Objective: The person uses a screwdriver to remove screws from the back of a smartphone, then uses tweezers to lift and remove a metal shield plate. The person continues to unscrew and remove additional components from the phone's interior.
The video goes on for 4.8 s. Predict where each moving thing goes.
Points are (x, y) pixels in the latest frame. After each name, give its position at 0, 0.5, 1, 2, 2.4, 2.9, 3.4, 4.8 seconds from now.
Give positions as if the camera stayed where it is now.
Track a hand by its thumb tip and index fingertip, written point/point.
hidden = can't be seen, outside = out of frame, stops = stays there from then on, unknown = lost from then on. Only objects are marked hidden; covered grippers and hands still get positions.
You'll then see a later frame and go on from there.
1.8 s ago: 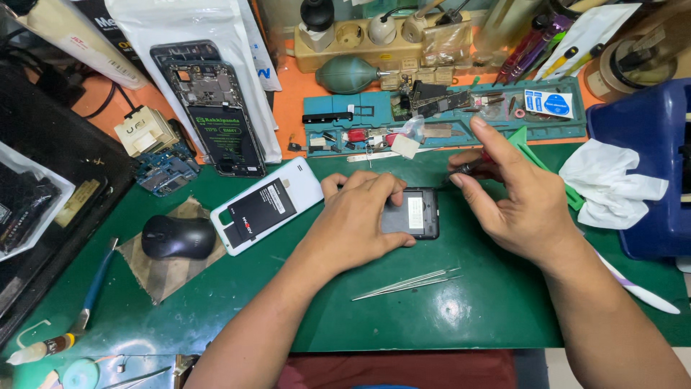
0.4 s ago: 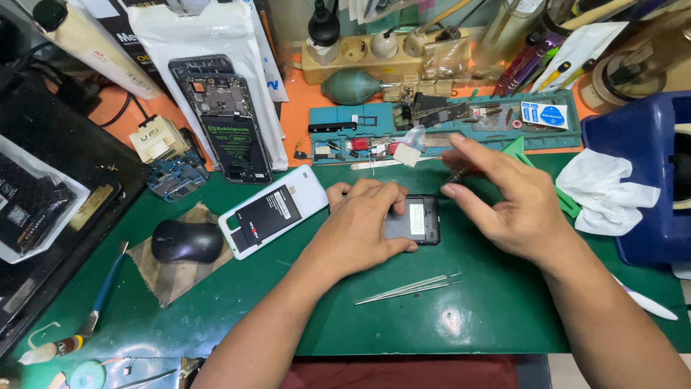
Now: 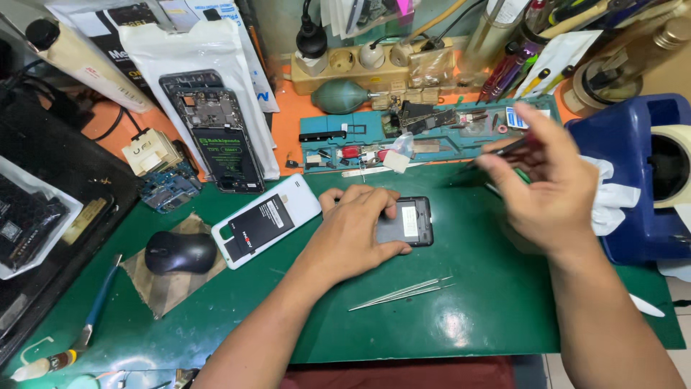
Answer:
precision screwdriver with red cap: (499, 152) (495, 151) (467, 172) (474, 181) (475, 184) (466, 191) (459, 194) (487, 178)
left hand: (408, 255)/(388, 220) (411, 251)/(391, 216) (407, 225)/(387, 217) (411, 218)/(384, 224) (413, 221)/(384, 227) (415, 223)/(384, 229) (406, 256)/(386, 220) (411, 205)/(411, 212)
right hand: (483, 158)/(520, 107) (482, 156)/(498, 112) (463, 175)/(490, 121) (464, 187)/(499, 133) (460, 193)/(497, 137) (452, 200)/(487, 148) (445, 205)/(452, 160) (469, 183)/(502, 136)

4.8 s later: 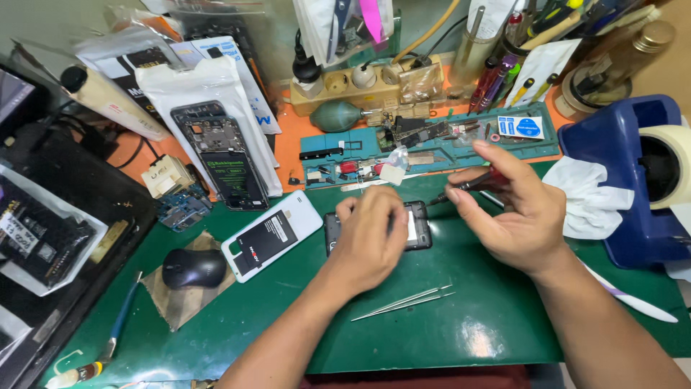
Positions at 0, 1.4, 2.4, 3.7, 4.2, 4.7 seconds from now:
precision screwdriver with red cap: (469, 186) (451, 202) (454, 199) (434, 213) (433, 215) (496, 157)
left hand: (402, 215)/(402, 222) (381, 202)/(390, 207) (384, 209)/(388, 187) (402, 254)/(396, 205) (403, 254)/(396, 206) (405, 245)/(398, 196)
right hand: (453, 192)/(478, 147) (444, 211)/(492, 172) (450, 213)/(454, 162) (429, 235)/(415, 191) (433, 231)/(419, 195) (478, 169)/(507, 120)

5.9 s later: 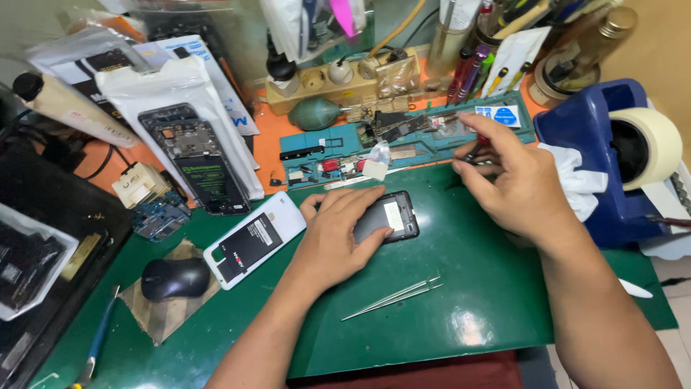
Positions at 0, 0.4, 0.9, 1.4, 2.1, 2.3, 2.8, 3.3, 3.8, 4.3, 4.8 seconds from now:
black smartphone with back cover off: (370, 223) (358, 224) (359, 222) (360, 222) (366, 220) (367, 221) (367, 220) (366, 221) (368, 220) (374, 230) (355, 256)
precision screwdriver with red cap: (472, 156) (450, 176) (447, 185) (440, 190) (430, 197) (427, 197) (410, 205) (407, 208) (407, 210) (486, 150) (466, 159)
left hand: (389, 231)/(385, 193) (395, 231)/(386, 185) (394, 226)/(382, 181) (394, 226)/(380, 179) (396, 247)/(383, 178) (391, 252)/(377, 176) (392, 250)/(378, 179) (390, 250)/(378, 178) (391, 250)/(379, 178) (367, 258)/(413, 217) (377, 244)/(400, 222)
right hand: (459, 166)/(463, 118) (441, 190)/(465, 129) (441, 198)/(467, 137) (432, 206)/(454, 147) (423, 209)/(429, 162) (420, 209)/(419, 165) (407, 224)/(404, 166) (413, 222)/(393, 175) (406, 237)/(392, 188) (467, 164)/(480, 114) (456, 171)/(456, 124)

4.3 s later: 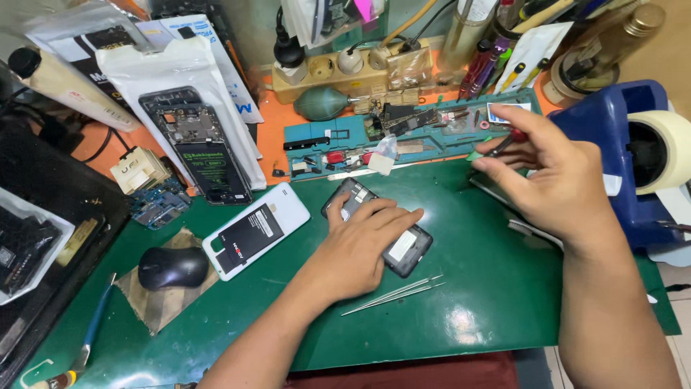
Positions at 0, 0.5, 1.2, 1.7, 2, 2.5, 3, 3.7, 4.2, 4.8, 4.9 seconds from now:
black smartphone with back cover off: (377, 227) (358, 253) (365, 224) stops
precision screwdriver with red cap: (498, 149) (476, 157) (443, 171) (439, 175) (437, 178) (431, 187) (444, 183) (439, 187) stops
left hand: (369, 254)/(418, 215) (381, 242)/(405, 219) (382, 240)/(380, 184) (388, 222)/(381, 206) (390, 221)/(377, 206) (389, 215)/(373, 195) (385, 209)/(361, 184) (389, 213)/(362, 184) stops
right hand: (477, 163)/(493, 111) (464, 169)/(467, 121) (433, 181)/(458, 123) (427, 186)/(449, 126) (427, 188)/(454, 127) (418, 199)/(444, 145) (432, 193)/(468, 138) (428, 202)/(458, 148) (433, 198)/(469, 144) (430, 200)/(462, 150) (429, 202)/(461, 149)

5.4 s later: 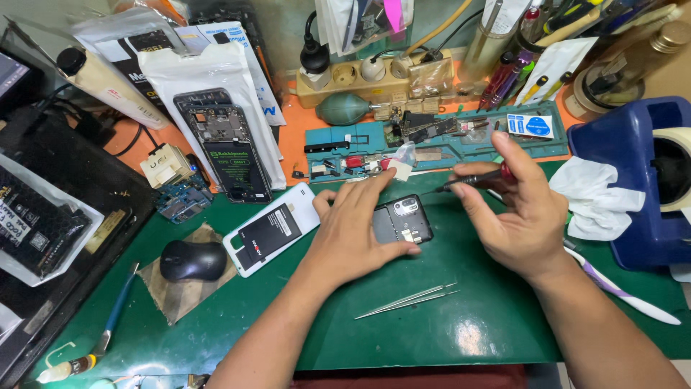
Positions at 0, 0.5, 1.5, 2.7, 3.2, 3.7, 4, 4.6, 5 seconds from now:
black smartphone with back cover off: (382, 227) (386, 232) (387, 234) (393, 234) (401, 232) (393, 237) (393, 235) (390, 234) (389, 231)
precision screwdriver with red cap: (472, 179) (453, 183) (440, 183) (451, 189) (471, 177) (495, 159) (484, 159) (471, 178) (469, 185)
left hand: (421, 257)/(394, 173) (413, 264)/(402, 188) (408, 263)/(402, 186) (419, 261)/(406, 179) (425, 264)/(409, 180) (394, 214)/(393, 175) (396, 211)/(393, 174) (416, 229)/(400, 169) (414, 224)/(396, 170)
right hand: (459, 185)/(500, 137) (439, 194)/(451, 149) (432, 191)/(425, 156) (447, 199)/(433, 162) (465, 193)/(466, 143) (488, 166)/(499, 115) (477, 166)/(486, 119) (465, 193)/(506, 125) (464, 201)/(496, 137)

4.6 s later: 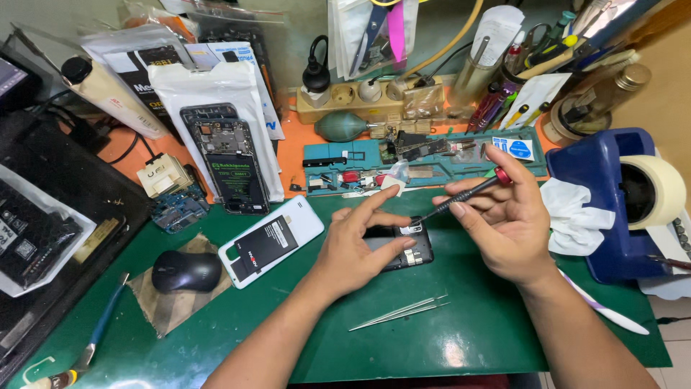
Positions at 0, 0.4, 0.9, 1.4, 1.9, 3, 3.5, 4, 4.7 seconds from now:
precision screwdriver with red cap: (462, 197) (461, 203) (456, 207) (453, 209) (449, 214) (438, 222) (433, 227) (427, 231) (491, 192)
left hand: (410, 244)/(397, 186) (409, 238)/(393, 187) (409, 238)/(387, 184) (406, 237)/(388, 185) (413, 252)/(398, 190) (398, 275)/(393, 196) (398, 274)/(393, 196) (399, 274)/(394, 197) (403, 270)/(395, 197)
right hand: (457, 210)/(494, 150) (456, 217)/(485, 161) (452, 222)/(482, 167) (443, 226)/(474, 173) (441, 230)/(460, 179) (438, 237)/(436, 197) (434, 241)/(430, 213) (429, 245)/(422, 214) (486, 204)/(483, 158)

